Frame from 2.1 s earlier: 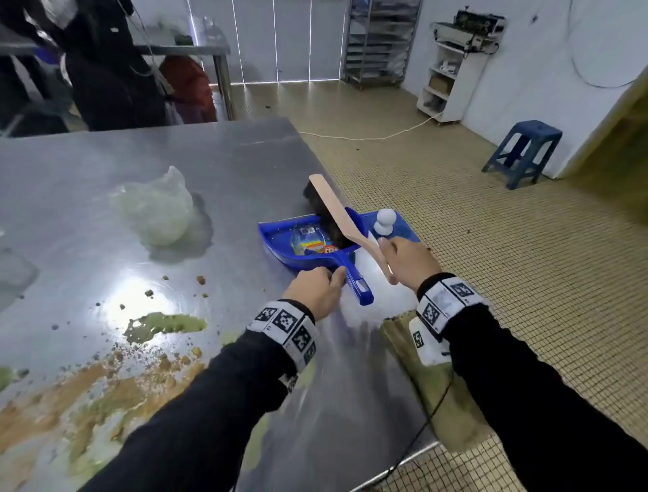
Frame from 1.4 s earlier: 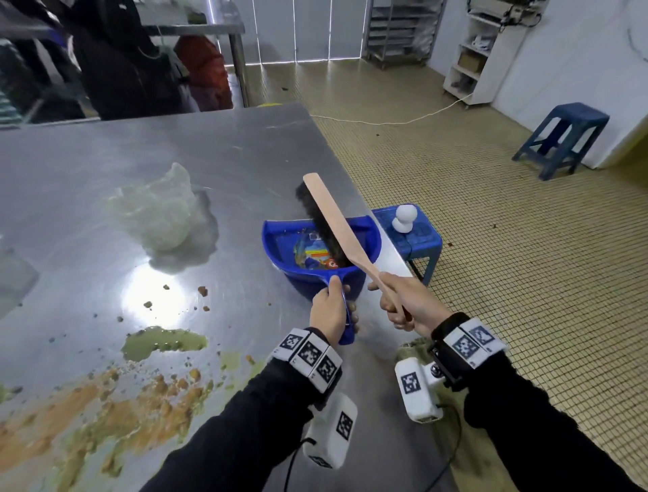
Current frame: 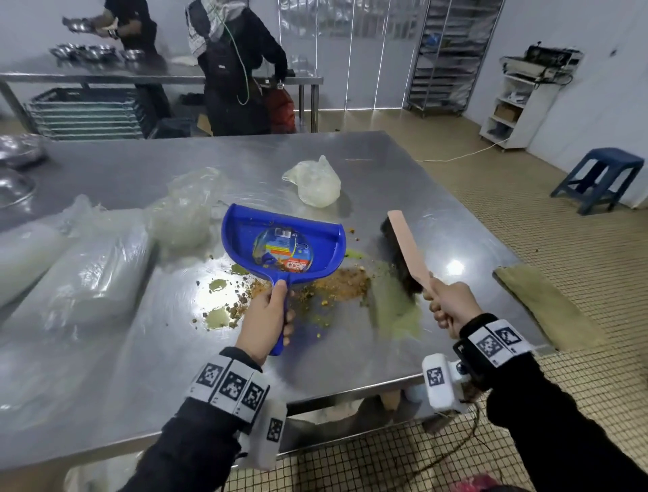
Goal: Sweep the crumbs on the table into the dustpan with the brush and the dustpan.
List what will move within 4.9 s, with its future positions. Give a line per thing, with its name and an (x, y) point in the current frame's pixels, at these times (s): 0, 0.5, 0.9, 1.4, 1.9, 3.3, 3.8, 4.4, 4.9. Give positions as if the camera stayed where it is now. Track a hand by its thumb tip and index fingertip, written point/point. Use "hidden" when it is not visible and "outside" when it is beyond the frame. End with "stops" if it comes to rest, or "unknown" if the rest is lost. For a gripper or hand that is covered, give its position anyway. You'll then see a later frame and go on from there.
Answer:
blue dustpan: (282, 246) (265, 251) (253, 246) (257, 239) (225, 247) (167, 276) (166, 279) (164, 293) (145, 292)
pink hand brush: (407, 254) (397, 238) (374, 234) (384, 233) (348, 222) (325, 233) (359, 257) (359, 275) (309, 282)
pile of orange crumbs: (316, 288) (316, 288) (316, 288) (316, 288) (316, 288) (316, 288) (316, 288) (316, 288) (281, 293)
left hand: (283, 279)/(294, 301) (267, 280)/(277, 305) (256, 274)/(270, 294) (260, 265)/(275, 283) (232, 275)/(247, 289) (173, 310)/(194, 319) (163, 317)/(181, 334) (157, 332)/(177, 348) (141, 331)/(161, 346)
right hand: (433, 278)/(427, 294) (421, 262)/(418, 280) (406, 252)/(406, 268) (415, 250)/(414, 266) (385, 239)/(389, 255) (375, 249)/(383, 269) (407, 299)/(407, 323) (388, 313)/(388, 334) (355, 313)/(357, 335)

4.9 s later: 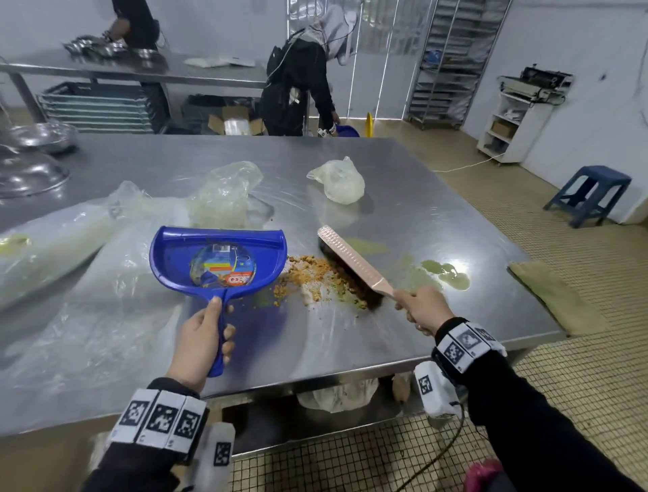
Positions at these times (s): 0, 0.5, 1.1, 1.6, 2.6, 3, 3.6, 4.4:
blue dustpan: (219, 263) (216, 250) (221, 251) (215, 250) (213, 259) (224, 289) (239, 315) (232, 443)
pink hand brush: (354, 264) (338, 231) (312, 210) (309, 222) (340, 250) (354, 266) (350, 284) (331, 289)
pile of orange crumbs: (316, 279) (317, 282) (317, 282) (317, 282) (320, 279) (321, 284) (323, 289) (309, 298)
left hand: (218, 296)/(235, 310) (221, 282)/(238, 291) (232, 282)/(248, 289) (227, 282)/(245, 288) (221, 296)/(242, 304) (228, 330)/(250, 339) (240, 360)/(262, 370) outside
right hand: (398, 292)/(400, 311) (383, 252)/(387, 270) (352, 212)/(358, 225) (354, 213)/(363, 225) (394, 258)/(400, 274) (406, 291)/(410, 311) (378, 317)/(379, 339) (369, 308)/(376, 327)

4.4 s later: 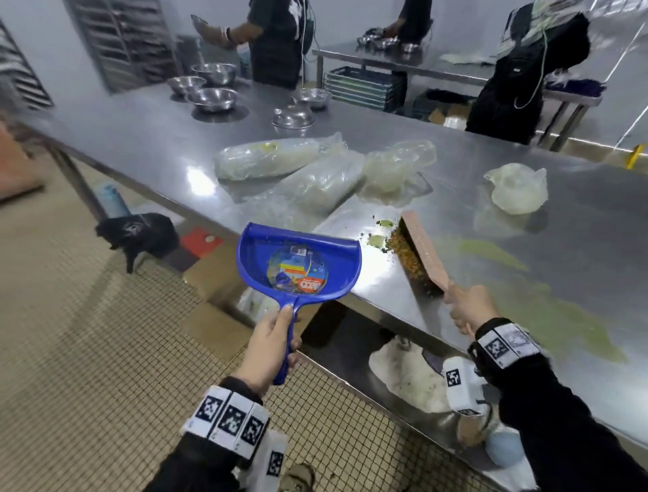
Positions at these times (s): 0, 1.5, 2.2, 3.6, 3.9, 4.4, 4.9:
blue dustpan: (299, 266) (365, 329) (357, 337) (337, 320) (336, 318) (336, 314) (334, 311)
pink hand brush: (424, 251) (411, 274) (384, 318) (409, 238) (405, 221) (388, 222) (370, 235)
pile of orange crumbs: (407, 257) (388, 277) (355, 329) (333, 325) (331, 325) stops
left hand: (290, 305)/(304, 319) (339, 353)/(344, 372) (332, 361)/(340, 380) (312, 346)/(316, 364) (309, 342)/(314, 359) (309, 338)/(313, 355) (308, 334)/(311, 352)
right hand: (450, 285)/(447, 304) (467, 312)/(468, 335) (447, 368)/(445, 390) (440, 269)/(448, 290) (429, 245)/(441, 265) (423, 249)/(435, 268) (415, 260)/(434, 281)

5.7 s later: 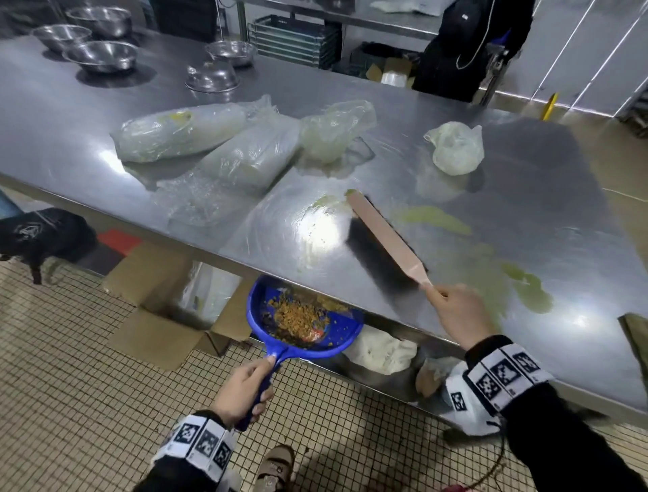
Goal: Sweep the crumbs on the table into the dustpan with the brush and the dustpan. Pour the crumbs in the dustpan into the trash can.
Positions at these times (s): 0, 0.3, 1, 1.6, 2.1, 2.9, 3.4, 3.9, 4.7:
blue dustpan: (302, 321) (303, 327) (305, 349) (309, 340) (311, 351) (328, 353) (311, 353) (372, 428) outside
pink hand brush: (388, 237) (328, 301) (318, 331) (316, 319) (317, 333) (354, 341) (312, 343) (387, 434) outside
pile of orange crumbs: (299, 317) (303, 323) (312, 345) (309, 338) (317, 343) (329, 352) (305, 356) (363, 427) outside
left hand: (273, 358)/(279, 375) (281, 364)/(288, 382) (290, 366)/(298, 382) (290, 368)/(297, 384) (292, 368)/(301, 384) (302, 385)/(308, 405) (273, 364)/(274, 384) (324, 417)/(313, 436) outside
right hand: (422, 284)/(445, 313) (391, 355)/(386, 361) (382, 368)/(384, 364) (381, 357)/(384, 353) (394, 367)/(402, 375) (430, 394)/(424, 390) (356, 430)/(362, 428) outside outside

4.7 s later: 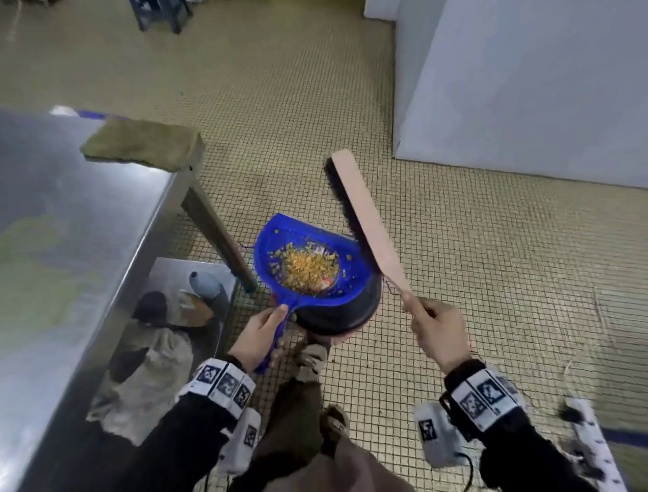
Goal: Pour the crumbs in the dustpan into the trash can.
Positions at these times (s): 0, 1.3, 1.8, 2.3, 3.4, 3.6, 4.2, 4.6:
blue dustpan: (311, 266) (261, 232) (252, 289) (318, 290) stops
pink hand brush: (367, 218) (307, 202) (280, 269) (320, 281) (346, 292) (332, 300) (345, 284) (344, 286)
pile of orange crumbs: (307, 269) (258, 236) (251, 293) hidden hidden (326, 283) hidden hidden
left hand: (284, 303)/(289, 322) (243, 281)/(255, 292) (234, 330)/(244, 342) (299, 305)/(301, 318) (299, 300)/(299, 313) stops
right hand: (404, 293)/(400, 314) (355, 270)/(356, 293) (329, 315)/(331, 331) (351, 309)/(351, 327) (379, 311)/(384, 326) (375, 318)/(379, 333) (371, 306)/(378, 321) (368, 310)/(372, 326)

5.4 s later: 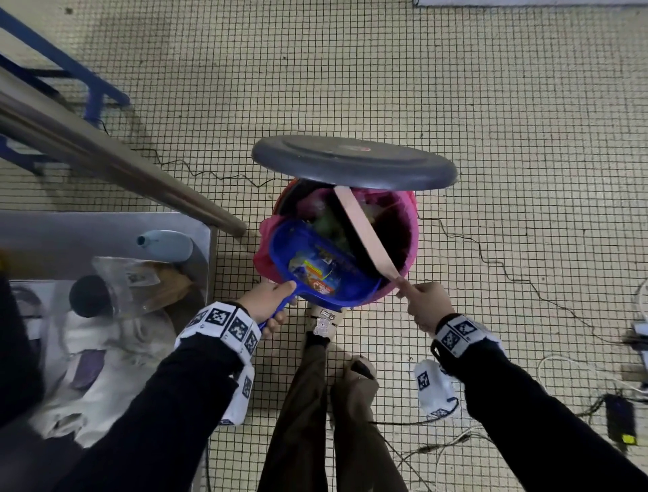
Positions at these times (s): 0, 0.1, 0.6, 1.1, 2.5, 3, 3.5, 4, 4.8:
blue dustpan: (318, 268) (317, 269) (314, 268) (316, 269) (303, 280) (149, 302) hidden hidden hidden
pink hand brush: (366, 233) (341, 253) (366, 280) (395, 259) (364, 291) (259, 283) hidden hidden hidden
left hand: (295, 281)/(295, 304) (293, 281)/(294, 304) (291, 282)/(295, 307) (290, 284)/(293, 309) (280, 296)/(285, 319) (114, 363)/(133, 402) unknown
right hand: (398, 276)/(397, 300) (389, 291)/(391, 315) (440, 308)/(447, 330) (452, 296)/(459, 316) (428, 337)/(434, 360) (398, 354)/(412, 382) unknown

